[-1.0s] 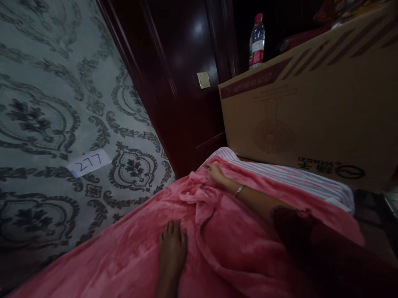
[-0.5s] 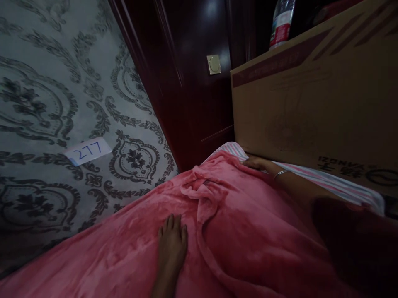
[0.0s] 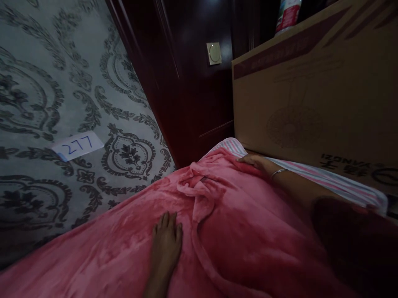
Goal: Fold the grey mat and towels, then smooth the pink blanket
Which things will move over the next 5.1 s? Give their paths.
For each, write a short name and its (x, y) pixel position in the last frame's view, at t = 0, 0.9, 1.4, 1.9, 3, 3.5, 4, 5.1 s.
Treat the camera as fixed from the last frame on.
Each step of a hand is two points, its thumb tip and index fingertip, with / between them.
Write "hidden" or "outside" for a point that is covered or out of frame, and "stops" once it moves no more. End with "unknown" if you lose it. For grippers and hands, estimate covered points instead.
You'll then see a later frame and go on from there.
pink fleece blanket: (183, 247) (184, 263) (184, 257) (185, 259) (181, 271) (185, 255) (187, 246) (163, 291)
left hand: (176, 225)/(174, 215) (179, 221)/(176, 211) (180, 217)/(177, 208) (181, 216)/(177, 207) (179, 221)/(177, 212) (178, 222)/(176, 212) (178, 224)/(177, 213) outside
right hand: (235, 160)/(235, 162) (261, 159)/(264, 164) (298, 178)/(306, 181) (349, 201)/(347, 195) unknown

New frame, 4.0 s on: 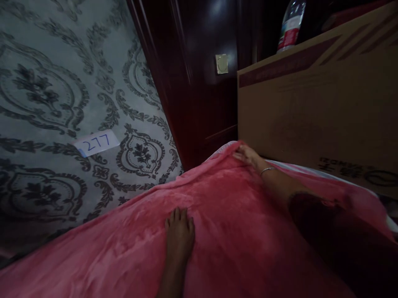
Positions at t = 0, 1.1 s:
pink fleece blanket: (196, 240) (178, 276)
left hand: (187, 219)/(185, 209) outside
right hand: (234, 146)/(232, 148) (363, 254)/(353, 240)

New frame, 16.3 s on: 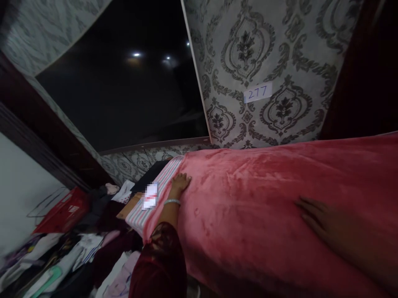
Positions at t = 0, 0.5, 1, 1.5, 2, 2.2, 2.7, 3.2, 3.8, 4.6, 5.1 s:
pink fleece blanket: (298, 207) (294, 209) (296, 211) (308, 220) (309, 220) (309, 217) (291, 207) (271, 195) (271, 193) stops
left hand: (190, 178)/(187, 175) (185, 189)/(180, 183) (182, 198)/(176, 190) (205, 194)/(200, 184) (205, 193)/(199, 184) (205, 194)/(200, 184) (208, 189)/(203, 180) (211, 162)/(208, 158) (200, 155)/(201, 151) (200, 166)/(201, 166) (190, 151)/(191, 153)

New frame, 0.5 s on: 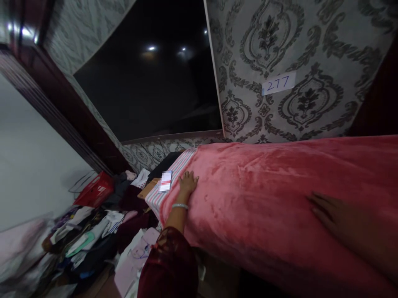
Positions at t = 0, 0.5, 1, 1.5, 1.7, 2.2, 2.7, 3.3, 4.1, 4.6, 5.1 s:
pink fleece blanket: (305, 203) (306, 204) (317, 213) (318, 213) (319, 210) (301, 201) (282, 189) (282, 187) stops
left hand: (196, 177)/(192, 172) (193, 185)/(188, 178) (215, 183)/(210, 174) (215, 182)/(210, 173) (214, 183)/(210, 173) (217, 179)/(214, 170) (222, 154)/(219, 150) (211, 148)/(212, 143) (211, 158)/(212, 157) (202, 143)/(202, 145) (209, 144)/(206, 140)

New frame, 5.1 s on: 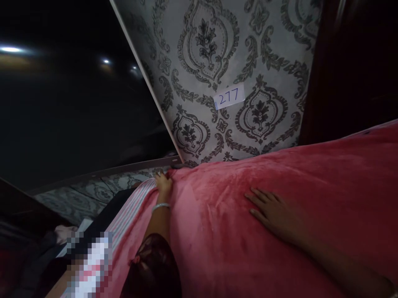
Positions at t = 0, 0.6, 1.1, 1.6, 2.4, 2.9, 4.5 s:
pink fleece blanket: (264, 228) (266, 228) (264, 229) (282, 230) (299, 224) (318, 217) (317, 208)
left hand: (168, 177)/(165, 171) (169, 184)/(166, 179) (172, 183)/(171, 180) (195, 201)/(194, 189) (229, 212)/(225, 200) (282, 200)/(269, 186) (287, 210)/(280, 193)
right hand: (250, 208)/(244, 195) (249, 209)/(245, 195) (249, 207)/(243, 194) (247, 205)/(242, 191) outside/(395, 192) outside/(390, 182) outside

